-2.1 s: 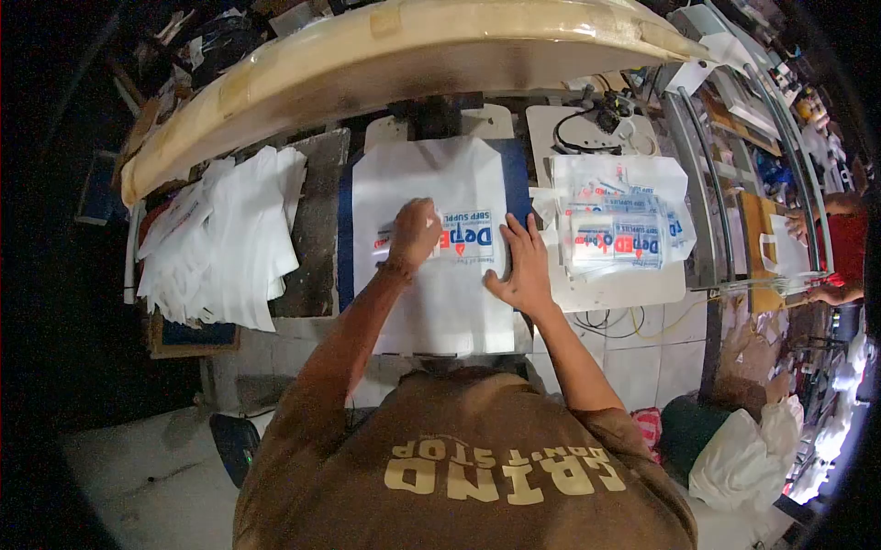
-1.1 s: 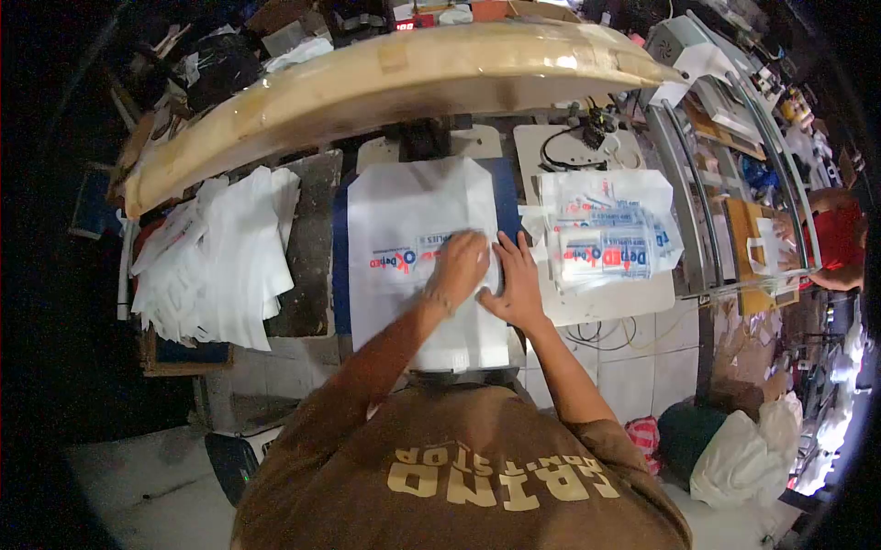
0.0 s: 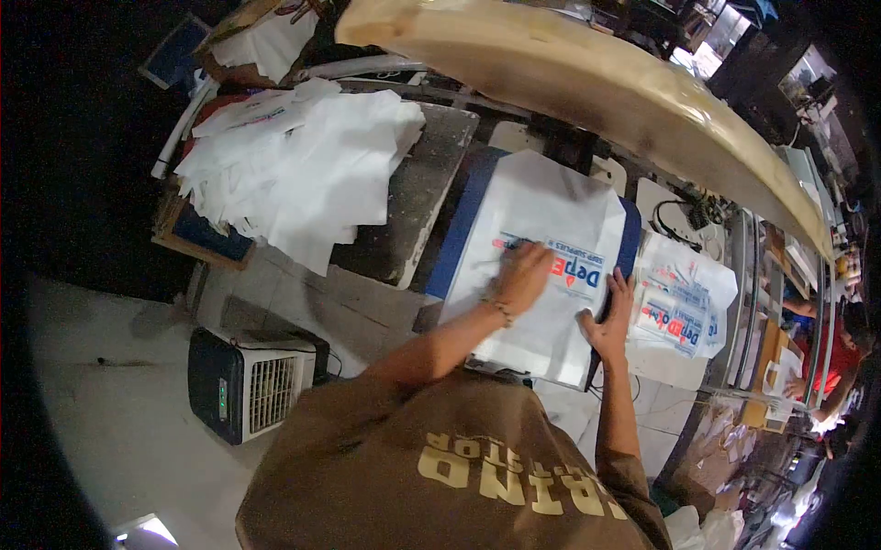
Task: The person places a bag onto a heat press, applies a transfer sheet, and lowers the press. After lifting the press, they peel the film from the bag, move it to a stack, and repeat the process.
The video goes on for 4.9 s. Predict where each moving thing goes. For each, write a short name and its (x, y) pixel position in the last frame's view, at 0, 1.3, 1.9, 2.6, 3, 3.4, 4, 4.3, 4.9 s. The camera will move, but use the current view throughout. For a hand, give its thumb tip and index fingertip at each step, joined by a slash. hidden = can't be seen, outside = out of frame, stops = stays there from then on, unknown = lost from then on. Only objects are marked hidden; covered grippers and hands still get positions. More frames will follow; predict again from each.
clear transfer film: (551, 265) (551, 265) (551, 265) (551, 265) (570, 269) (559, 262) (548, 261) (551, 265) (564, 265)
left hand: (542, 262)/(544, 256) (530, 257)/(529, 227) (503, 230)/(508, 212) (579, 301)/(579, 292) (569, 250)/(564, 248) (558, 238)/(555, 228) (505, 231)/(509, 223) (522, 274)/(532, 268) (580, 249)/(596, 236)
right hand: (588, 310)/(610, 275) (564, 307)/(586, 277) (572, 318)/(590, 294) (588, 321)/(597, 315) (582, 321)/(591, 303) stops

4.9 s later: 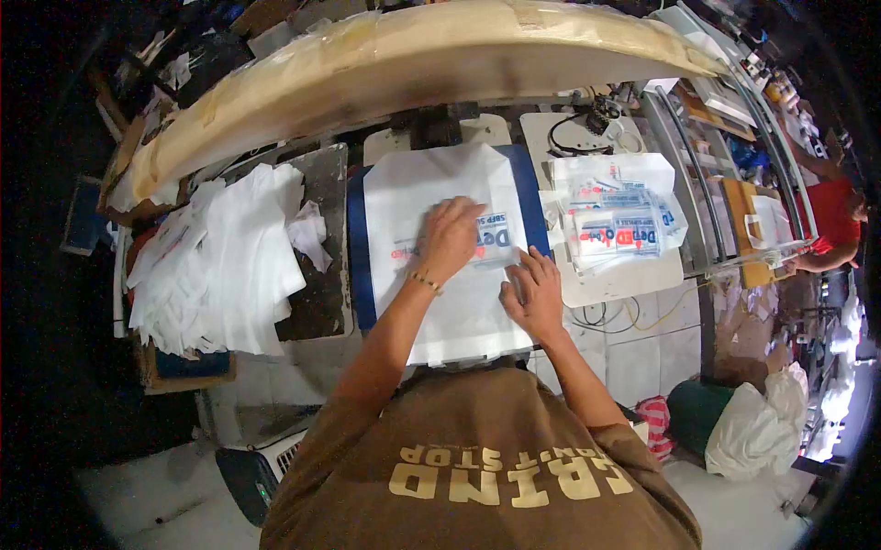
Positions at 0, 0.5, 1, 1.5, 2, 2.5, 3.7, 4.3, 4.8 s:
white tote bag: (446, 253) (446, 253) (446, 253) (446, 253) (446, 253) (446, 253) (443, 254) (489, 273) (684, 442)
clear transfer film: (465, 241) (474, 238) (471, 242) (463, 248) (450, 253) (436, 262) hidden hidden hidden
left hand: (473, 218)/(480, 198) (503, 215)/(502, 210) (482, 251)/(483, 251) (472, 265)/(475, 265) (459, 280)/(462, 279) (442, 293)/(445, 293) (372, 351)/(370, 348) (394, 386)/(389, 382) (399, 371)/(393, 367)
right hand: (509, 283)/(513, 266) (511, 283)/(515, 265) (511, 283)/(515, 264) (511, 282)/(525, 268) (511, 281)/(526, 257) (512, 289)/(521, 257) (511, 289)/(519, 258) (527, 317)/(537, 282) (631, 472)/(638, 472)

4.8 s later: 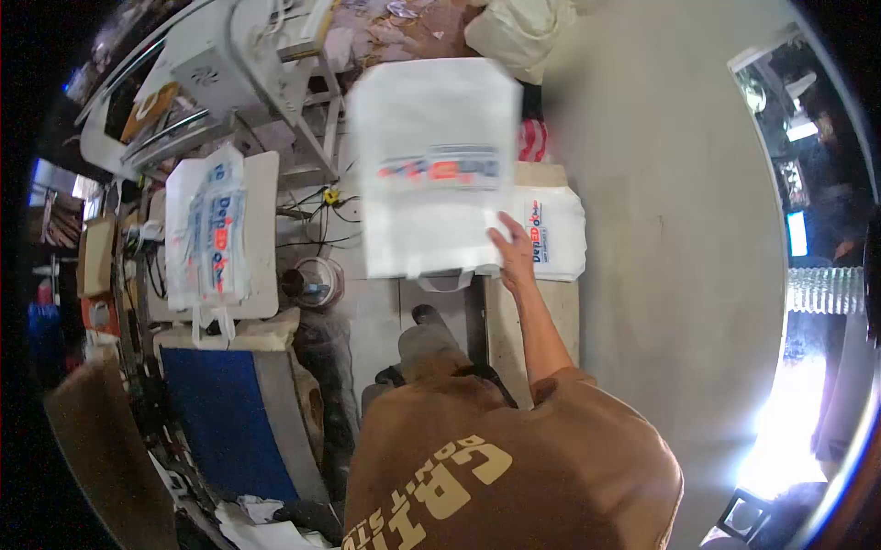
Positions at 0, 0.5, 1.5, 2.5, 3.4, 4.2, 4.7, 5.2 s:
white tote bag: (434, 168) (536, 223) (475, 231) (475, 231) (475, 231) (475, 231) hidden hidden
white tote bag: hidden hidden outside outside (270, 464) (249, 398) stops
left hand: (363, 457)/(363, 458) (367, 469)/(366, 469) (346, 492)/(348, 497) outside (284, 541)/(274, 531) (216, 460)/(208, 468) (245, 435)/(222, 447) unknown
right hand: (488, 228)/(498, 211) (518, 252)/(525, 257) (421, 306)/(424, 301) outside (272, 467)/(278, 454) (288, 399)/(302, 393) (222, 295)/(213, 269) (214, 282)/(224, 267)

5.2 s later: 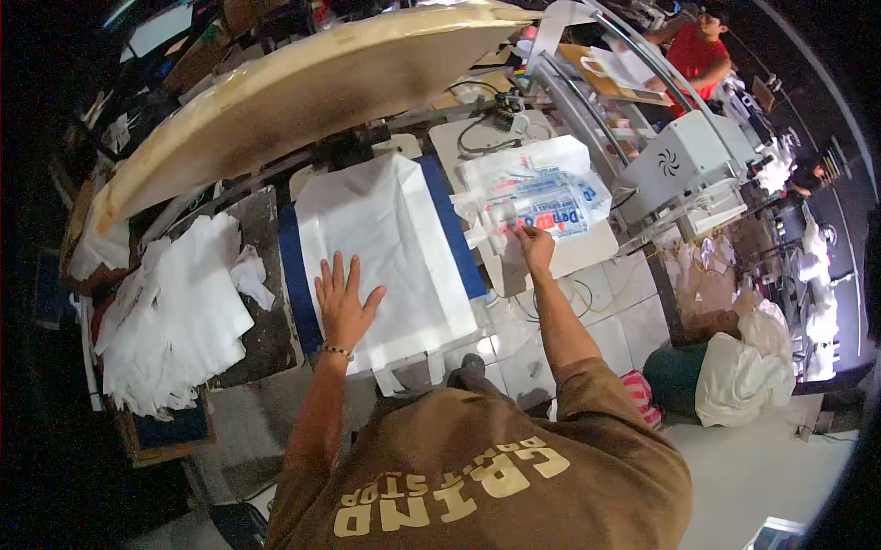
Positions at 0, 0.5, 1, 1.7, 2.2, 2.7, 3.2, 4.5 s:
clear printed transfer film: (540, 220) (541, 212) (380, 269) (373, 256) (373, 252) (373, 252) (373, 252) hidden
heat press upper platen with lever: (303, 94) (303, 94) (303, 94) (303, 94) (303, 94) (303, 150) (317, 265) (341, 296)
right hand: (513, 223)/(522, 228) (529, 217)/(535, 215) (382, 312)/(380, 293) (400, 295)/(397, 267) unknown

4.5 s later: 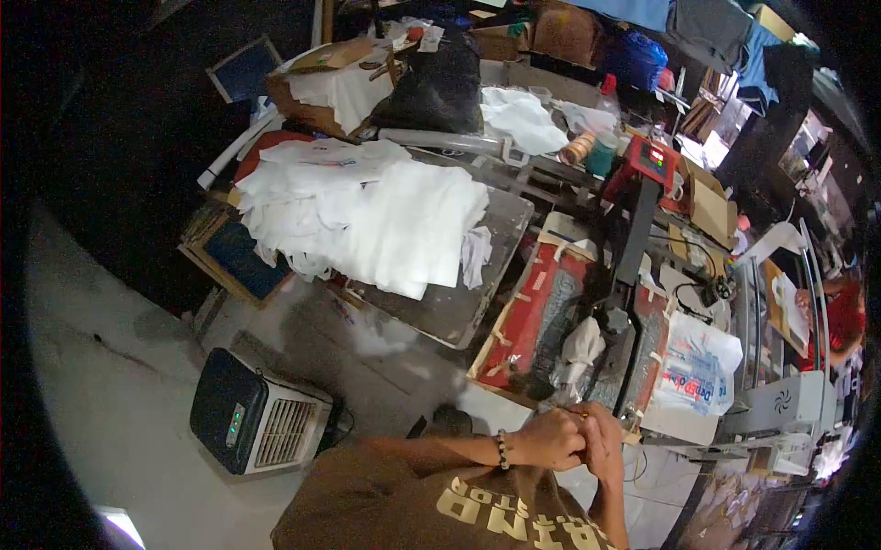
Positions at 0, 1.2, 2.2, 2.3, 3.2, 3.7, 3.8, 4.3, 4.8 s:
heat press upper platen with lever: (578, 337) (555, 306) (523, 258) stops
white tote bag: (314, 168) (321, 165) (402, 205) (404, 208) (399, 228) (404, 235) stops
clear transfer film: hidden (326, 159) (413, 211) (414, 212) (398, 231) (418, 236) (417, 237) (416, 234) (408, 234)
left hand: (576, 453)/(573, 443) (361, 178)/(358, 167) (427, 232)/(432, 226) (437, 246)/(438, 226) (431, 252)/(429, 246) (424, 234)/(421, 236) (423, 230)/(420, 233) (420, 225)/(416, 226) (409, 212)/(406, 215)
right hand: (588, 414)/(578, 410) (565, 413)/(581, 410) (575, 401)/(588, 401) (570, 380)/(585, 378) (438, 259)/(448, 247) (439, 262)/(450, 248) stops

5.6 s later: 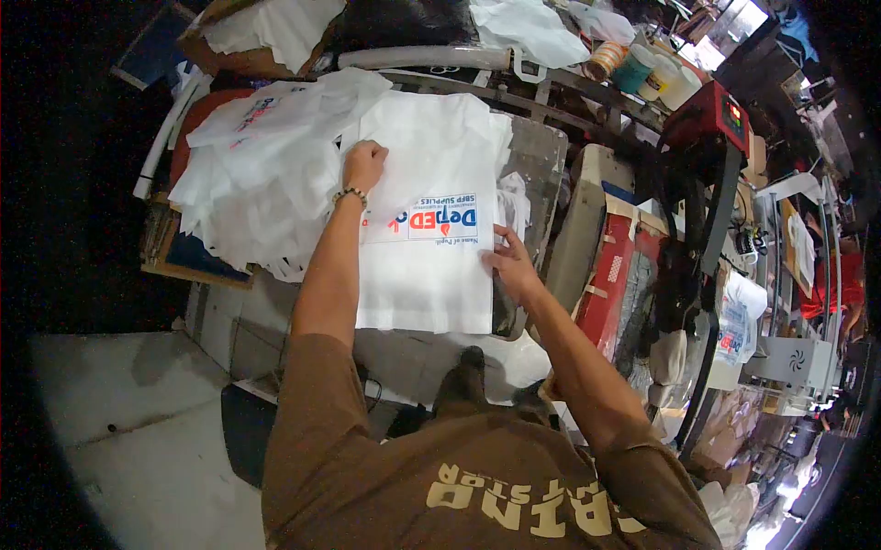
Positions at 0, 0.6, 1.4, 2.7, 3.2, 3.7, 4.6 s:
heat press upper platen with lever: (644, 289) (644, 289) (644, 289) (693, 378) (734, 293) (752, 233) (809, 273)
white tote bag: (424, 213) (424, 213) (418, 213) (523, 402) (443, 261) (417, 215) (546, 304)
clear transfer film: (385, 190) (344, 91) hidden hidden hidden hidden hidden
left hand: (385, 145)/(380, 149) (338, 104)/(335, 107) (447, 224)/(429, 195) (750, 334)/(732, 286) unknown
right hand: (480, 255)/(486, 227) (486, 255)/(494, 227) (498, 245)/(507, 218) (721, 515)/(737, 485) unknown

